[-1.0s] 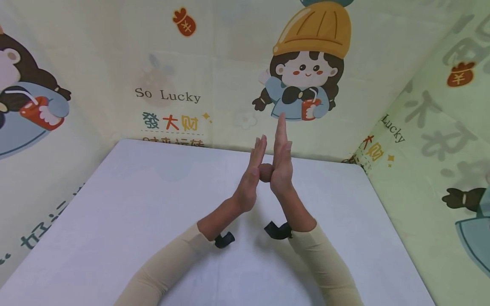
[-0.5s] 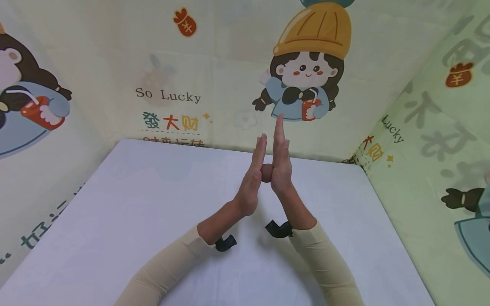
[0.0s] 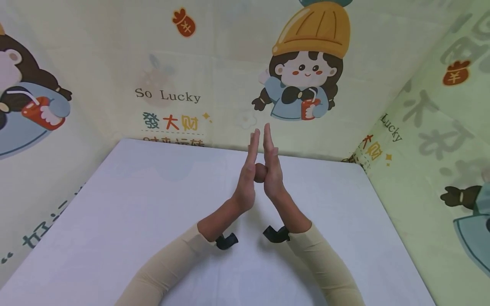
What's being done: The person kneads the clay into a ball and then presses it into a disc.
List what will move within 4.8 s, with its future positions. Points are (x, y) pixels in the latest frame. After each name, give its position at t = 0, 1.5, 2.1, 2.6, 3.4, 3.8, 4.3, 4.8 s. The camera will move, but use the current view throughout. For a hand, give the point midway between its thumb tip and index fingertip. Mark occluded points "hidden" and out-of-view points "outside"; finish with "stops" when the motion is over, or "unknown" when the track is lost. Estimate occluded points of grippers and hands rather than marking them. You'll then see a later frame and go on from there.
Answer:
brown clay ball: (260, 173) (249, 171) (256, 173) (261, 174) (267, 175) (264, 174) (259, 172) (253, 172)
left hand: (254, 146) (240, 132) (250, 140) (257, 146) (263, 152) (260, 148) (251, 139) (242, 132)
right hand: (271, 135) (257, 150) (264, 147) (271, 139) (280, 130) (273, 134) (266, 140) (259, 146)

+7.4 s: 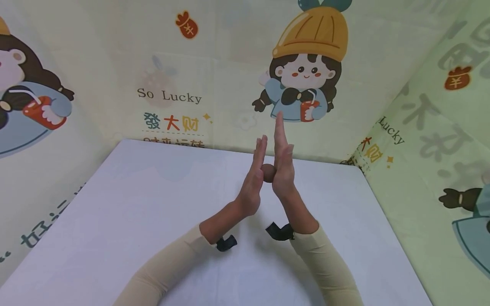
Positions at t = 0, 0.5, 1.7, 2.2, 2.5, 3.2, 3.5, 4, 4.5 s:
brown clay ball: (268, 173) (267, 173) (247, 168) (245, 166) (246, 166) (253, 169) (258, 169) (262, 169) (264, 173)
right hand: (285, 128) (278, 132) (256, 147) (256, 150) (258, 149) (265, 142) (272, 137) (280, 128) (279, 129)

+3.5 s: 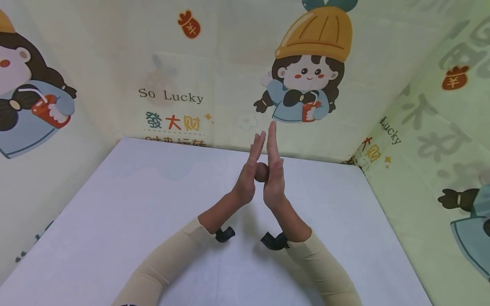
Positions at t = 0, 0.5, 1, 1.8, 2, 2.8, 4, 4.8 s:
brown clay ball: (262, 172) (266, 171) (268, 176) (261, 173) (259, 172) (250, 170) (262, 172) (269, 173)
left hand: (258, 146) (263, 152) (263, 156) (252, 144) (248, 140) (234, 125) (255, 143) (263, 153)
right hand: (276, 140) (284, 132) (284, 132) (270, 142) (268, 145) (261, 153) (277, 144) (287, 134)

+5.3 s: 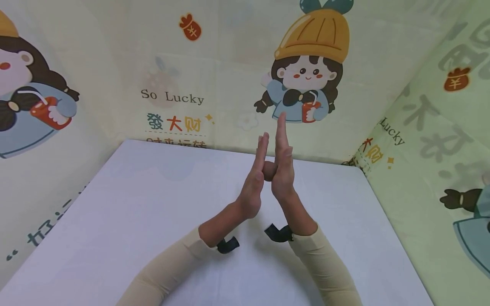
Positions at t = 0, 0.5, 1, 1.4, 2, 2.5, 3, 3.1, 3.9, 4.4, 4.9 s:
brown clay ball: (269, 171) (268, 171) (264, 171) (258, 169) (251, 169) (250, 168) (254, 168) (255, 168) (264, 170) stops
left hand: (263, 153) (263, 153) (255, 143) (247, 134) (240, 125) (238, 126) (244, 132) (245, 134) (258, 148) (259, 152) unknown
right hand: (286, 129) (284, 133) (276, 139) (269, 144) (261, 151) (263, 152) (267, 148) (268, 147) (279, 134) (283, 126) (279, 129)

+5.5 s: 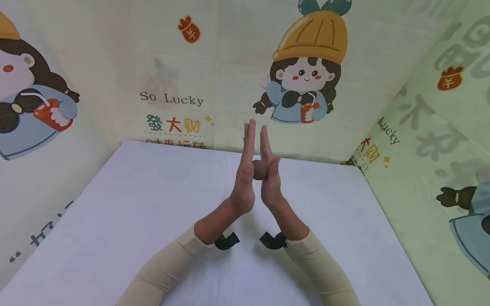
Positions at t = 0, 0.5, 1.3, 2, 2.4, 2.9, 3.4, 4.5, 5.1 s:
brown clay ball: (260, 169) (252, 167) (245, 164) (251, 166) (255, 169) (261, 171) (264, 172) (267, 168) (264, 167)
left hand: (250, 142) (241, 128) (232, 124) (243, 134) (247, 141) (255, 151) (259, 155) (259, 153) (256, 147)
right hand: (271, 141) (261, 148) (258, 154) (263, 149) (266, 146) (274, 140) (278, 137) (284, 131) (278, 134)

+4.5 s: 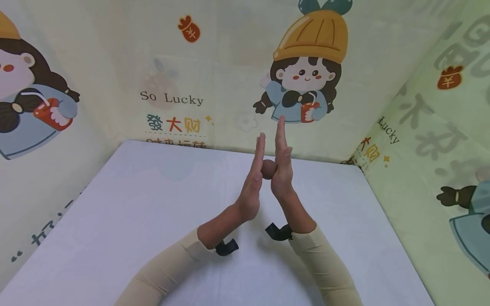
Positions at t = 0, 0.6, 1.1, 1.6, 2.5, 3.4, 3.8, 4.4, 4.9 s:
brown clay ball: (269, 169) (266, 168) (261, 166) (253, 165) (248, 161) (254, 161) (258, 163) (264, 165) (262, 165)
left hand: (261, 154) (258, 148) (252, 139) (241, 127) (234, 121) (245, 131) (251, 139) (258, 145) (255, 142)
right hand: (286, 131) (280, 135) (274, 138) (263, 145) (260, 150) (267, 136) (273, 131) (280, 127) (274, 132)

